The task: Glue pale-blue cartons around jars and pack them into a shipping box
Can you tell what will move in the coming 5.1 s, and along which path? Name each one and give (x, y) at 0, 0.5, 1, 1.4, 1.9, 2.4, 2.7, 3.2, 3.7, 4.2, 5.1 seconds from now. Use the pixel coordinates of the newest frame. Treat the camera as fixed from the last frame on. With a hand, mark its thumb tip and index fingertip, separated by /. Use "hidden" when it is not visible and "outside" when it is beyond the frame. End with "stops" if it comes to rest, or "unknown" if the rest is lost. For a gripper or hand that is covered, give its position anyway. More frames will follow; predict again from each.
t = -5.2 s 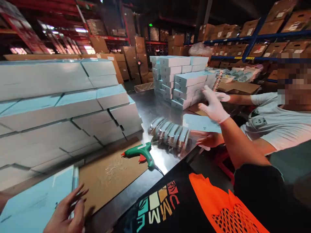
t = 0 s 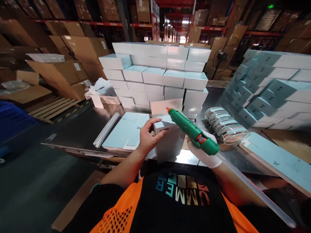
green hot glue gun: (197, 127) (198, 123) (193, 141) (193, 141) (193, 141) (193, 141) (193, 141) (193, 141) (193, 141) (185, 133) (193, 124)
pale-blue carton: (168, 133) (172, 133) (178, 132) (180, 129) (176, 126) (174, 125) (178, 128) (173, 136) (168, 133) (157, 131) (165, 129)
round clear jar: (235, 135) (235, 135) (235, 135) (235, 135) (230, 134) (231, 127) (213, 104) (172, 132) hidden hidden hidden
left hand: (167, 130)/(160, 120) (166, 128)/(160, 120) (170, 128)/(165, 122) (172, 134)/(174, 127) unknown

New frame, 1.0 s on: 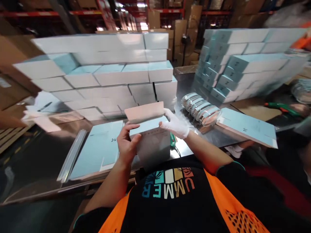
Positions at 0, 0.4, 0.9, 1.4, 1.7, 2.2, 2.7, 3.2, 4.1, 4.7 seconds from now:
green hot glue gun: (173, 139) (173, 139) (173, 139) (173, 139) (173, 139) (173, 139) (173, 139) (166, 128) (168, 118) (167, 138)
pale-blue carton: (151, 135) (151, 131) (150, 127) (149, 125) (154, 127) (151, 138) (142, 138) (129, 139) (136, 136) (137, 134)
round clear jar: (209, 116) (209, 116) (208, 116) (206, 111) (178, 94) (152, 132) hidden hidden hidden hidden
left hand: (141, 133)/(136, 127) (147, 138)/(147, 130) unknown
right hand: (157, 125)/(155, 111) (154, 135)/(149, 132) (211, 123)/(208, 113) (205, 111)/(211, 99) (189, 102)/(198, 90) (161, 137)/(159, 121) (153, 126)/(156, 120) (168, 137)/(170, 129) (163, 127)/(165, 128) (147, 124)/(146, 116)

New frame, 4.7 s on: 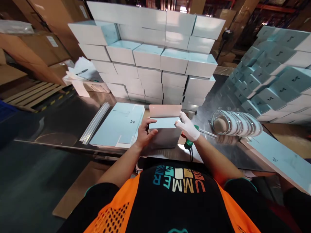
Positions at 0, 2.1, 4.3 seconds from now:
pale-blue carton: (164, 128) (131, 40) (131, 40)
pale-blue carton: (119, 124) (160, 117) (168, 132)
left hand: (158, 131)/(155, 122) (161, 132)/(146, 110) (159, 122)/(154, 113)

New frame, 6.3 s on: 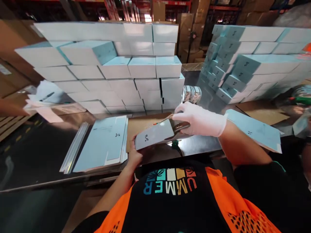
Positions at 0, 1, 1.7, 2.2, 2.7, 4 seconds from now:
green hot glue gun: (175, 144) (175, 144) (171, 126) (172, 124) hidden hidden
pale-blue carton: (155, 135) (132, 135) (134, 130) (144, 126) (144, 130) (140, 135)
round clear jar: (178, 123) (133, 127) hidden hidden hidden hidden
left hand: (149, 144)/(135, 134) (131, 144)/(127, 139) (126, 136)/(122, 130) (142, 131)/(137, 125) (142, 132)/(136, 127) (134, 142)/(130, 134)
right hand: (174, 129)/(171, 117) (141, 126)/(137, 122) (172, 135)/(177, 125) (167, 134)/(168, 131) unknown

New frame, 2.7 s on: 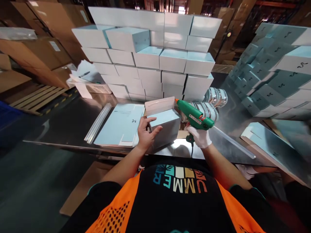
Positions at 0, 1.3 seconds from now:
left hand: (161, 126)/(155, 119) (152, 133)/(148, 124)

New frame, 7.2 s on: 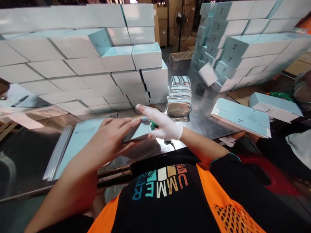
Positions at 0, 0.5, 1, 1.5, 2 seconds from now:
pale-blue carton: (138, 131) (118, 122) (119, 116) (135, 132) (129, 133)
round clear jar: (178, 109) (176, 107) (165, 112) (139, 124) (127, 128)
left hand: (134, 140)/(135, 120) (108, 133)/(72, 119) (113, 142)/(86, 134) (134, 148)/(117, 138) (134, 152)/(117, 138)
right hand: (145, 125)/(140, 110) (173, 106)/(178, 101) unknown

